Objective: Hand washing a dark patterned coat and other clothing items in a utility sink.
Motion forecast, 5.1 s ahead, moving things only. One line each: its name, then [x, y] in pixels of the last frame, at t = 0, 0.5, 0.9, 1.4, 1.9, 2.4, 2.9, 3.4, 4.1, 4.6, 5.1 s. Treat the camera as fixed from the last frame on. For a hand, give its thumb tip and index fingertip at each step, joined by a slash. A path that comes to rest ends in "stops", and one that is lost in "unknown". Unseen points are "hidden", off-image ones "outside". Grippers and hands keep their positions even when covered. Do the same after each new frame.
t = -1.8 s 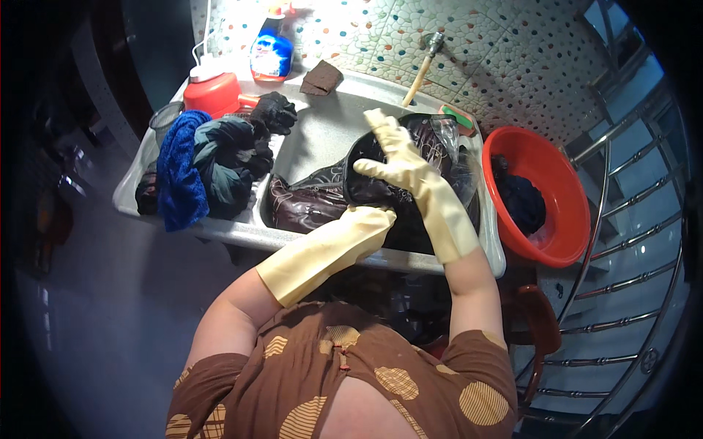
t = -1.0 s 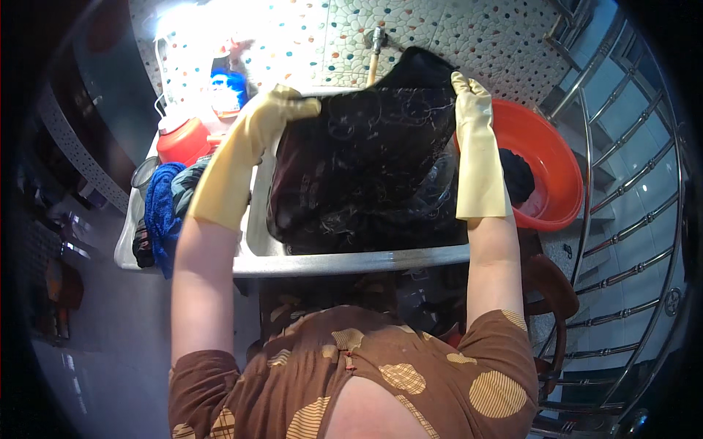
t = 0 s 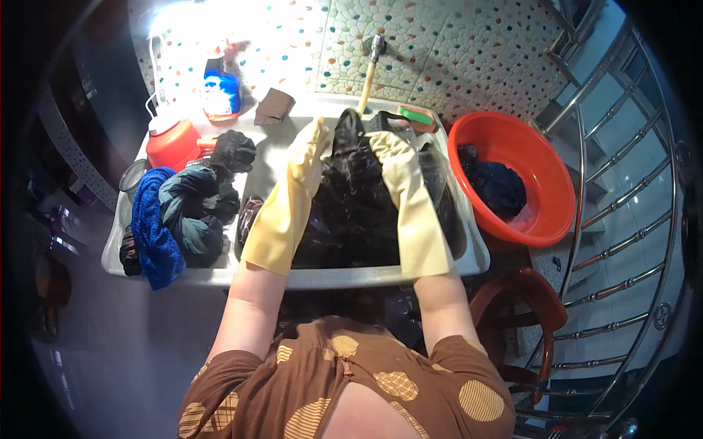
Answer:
dark patterned coat: [354, 198] [360, 200] [379, 201] [352, 208] [365, 200] [354, 204] [354, 203] [369, 199] [352, 202] [335, 213] [339, 211]
left hand: [328, 128]/[333, 125] [306, 153]/[319, 156] [344, 157]/[351, 154] [333, 167]/[336, 164] [321, 171]/[327, 168] [291, 151]/[305, 152] [333, 161]/[339, 156] [353, 138]/[355, 133] [326, 192]/[320, 184] [288, 174]/[294, 178] [314, 184]/[310, 189]
right hand: [384, 149]/[374, 143] [282, 186]/[292, 193] [331, 174]/[336, 171] [340, 157]/[342, 159] [303, 185]/[306, 191] [384, 135]/[368, 136] [401, 147]/[382, 140] [329, 192]/[332, 163] [371, 149]/[365, 146] [313, 185]/[332, 159] [283, 189]/[297, 182]

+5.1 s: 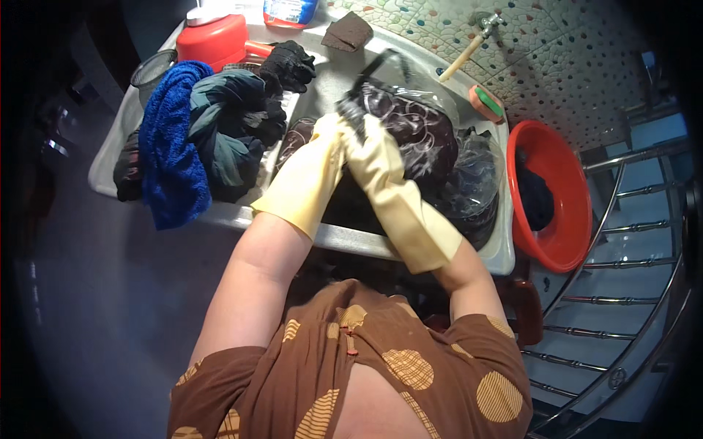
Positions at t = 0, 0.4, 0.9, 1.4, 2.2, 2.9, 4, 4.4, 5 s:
dark patterned coat: [390, 165] [381, 167] [401, 167] [403, 170] [405, 161] [376, 158] [376, 163] [391, 168] [380, 159]
left hand: [367, 124]/[358, 128] [343, 102]/[345, 114] [383, 116]/[383, 117] [393, 109]/[396, 109] [353, 93]/[354, 96] [351, 96]/[354, 99] [329, 89]/[328, 92] [342, 97]/[341, 100] [334, 102]/[342, 107]
right hand: [342, 124]/[356, 119] [420, 118]/[404, 93] [431, 118]/[431, 110] [391, 95]/[412, 90] [578, 137]/[569, 113] [531, 170]/[527, 134] [497, 96]/[494, 84] [371, 94]/[376, 79] [354, 102]/[359, 102]

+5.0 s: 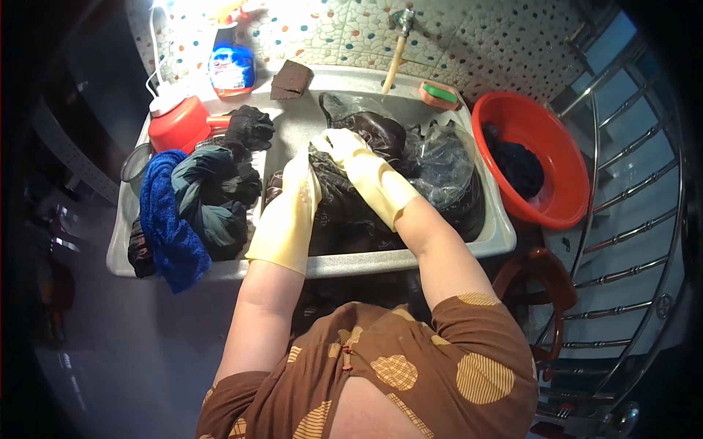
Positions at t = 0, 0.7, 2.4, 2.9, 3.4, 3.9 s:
dark patterned coat: [362, 187] [377, 182] [369, 192] [397, 177] [384, 186] [414, 178]
left hand: [306, 147]/[316, 150] [315, 155]/[308, 166] [352, 146]/[359, 147] [369, 145]/[356, 148] [395, 208]/[403, 184] [351, 142]/[323, 120]
right hand: [323, 143]/[328, 141] [326, 160]/[326, 155] [367, 131]/[379, 137] [439, 170]/[434, 174] [375, 143]/[389, 112] [490, 115]/[486, 116]

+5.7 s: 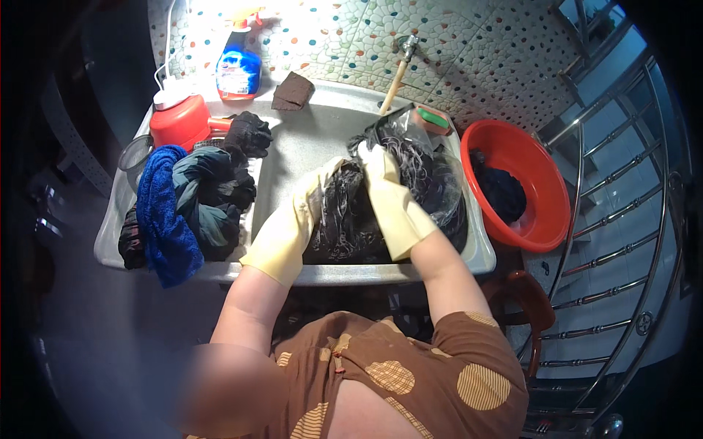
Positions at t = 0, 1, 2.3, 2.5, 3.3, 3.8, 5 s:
dark patterned coat: [368, 198] [379, 204] [419, 180] [416, 160] [362, 203] [364, 200] [383, 190]
left hand: [328, 149]/[338, 155] [292, 135]/[304, 141] [314, 147]/[310, 128] [320, 101]/[328, 82] [322, 145]/[314, 140] [396, 250]/[404, 210] [344, 228]/[350, 186]
right hand: [365, 150]/[377, 156] [435, 151]/[435, 146] [486, 136]/[483, 130] [511, 125]/[502, 117] [425, 170]/[422, 168] [418, 161]/[425, 160] [429, 126]/[430, 113]

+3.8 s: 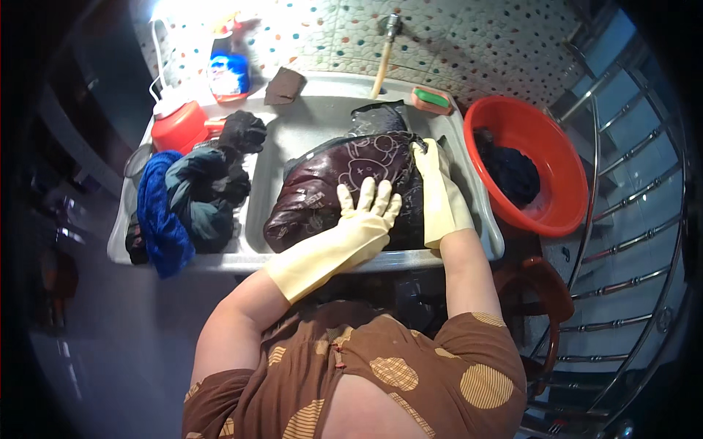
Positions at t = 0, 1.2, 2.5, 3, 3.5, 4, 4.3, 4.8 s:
dark patterned coat: [351, 187] [363, 174] [335, 195] [340, 191] [353, 179] [337, 196] [358, 195] [345, 199]
green soap bar: [432, 98] [414, 100] [324, 167] [360, 138] [282, 195] [366, 150] [371, 159] [315, 146]
left hand: [383, 235]/[388, 193] [326, 216]/[328, 174] [274, 219]/[260, 218] [289, 241]/[291, 232] [297, 246]/[300, 248] [279, 224]/[264, 224] [332, 201]/[329, 151] [302, 167]/[297, 168]
right hand: [407, 142]/[415, 140] [415, 105]/[415, 92] [318, 175]/[329, 160] [354, 141]/[353, 132] [278, 210]/[280, 199] [355, 154]/[354, 145] [372, 160]/[368, 144] [336, 151]/[327, 132]

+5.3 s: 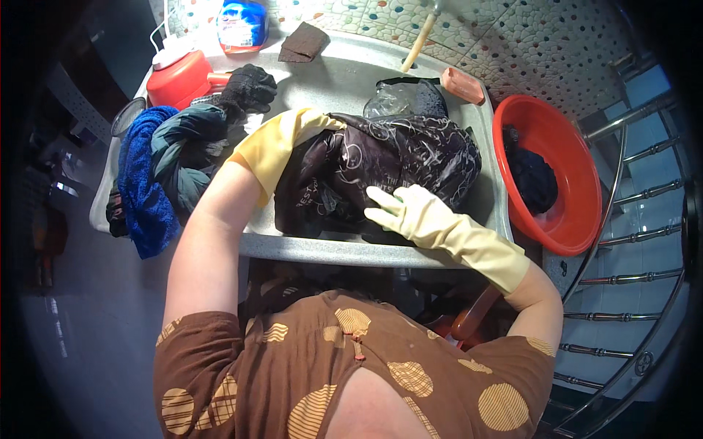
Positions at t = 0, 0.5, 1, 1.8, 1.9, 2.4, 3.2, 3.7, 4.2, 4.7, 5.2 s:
dark patterned coat: [373, 170] [389, 169] [393, 171] [391, 173] [393, 172] [377, 167] [390, 165] [390, 165] [401, 161] [387, 171] [386, 163]
green soap bar: [384, 206] [321, 166] [485, 124] [465, 77] [478, 83] stops
left hand: [317, 123]/[311, 128] [289, 148]/[284, 151] [338, 142]/[332, 147] [328, 147]/[329, 150] [338, 152]/[336, 152] [349, 126]/[314, 118] [323, 114]/[318, 133] [336, 129]/[329, 136] [373, 120]/[376, 133] [382, 167]/[366, 116] [321, 124]/[330, 125]
right hand: [389, 220]/[369, 206] [312, 187]/[300, 174] [476, 117]/[481, 101] [469, 72]/[462, 76] [451, 84]/[448, 93] [426, 102]/[429, 101] [319, 140]/[323, 139] [294, 146]/[294, 149] [382, 113]/[383, 120] [430, 107]/[432, 107] [424, 110]/[419, 88]

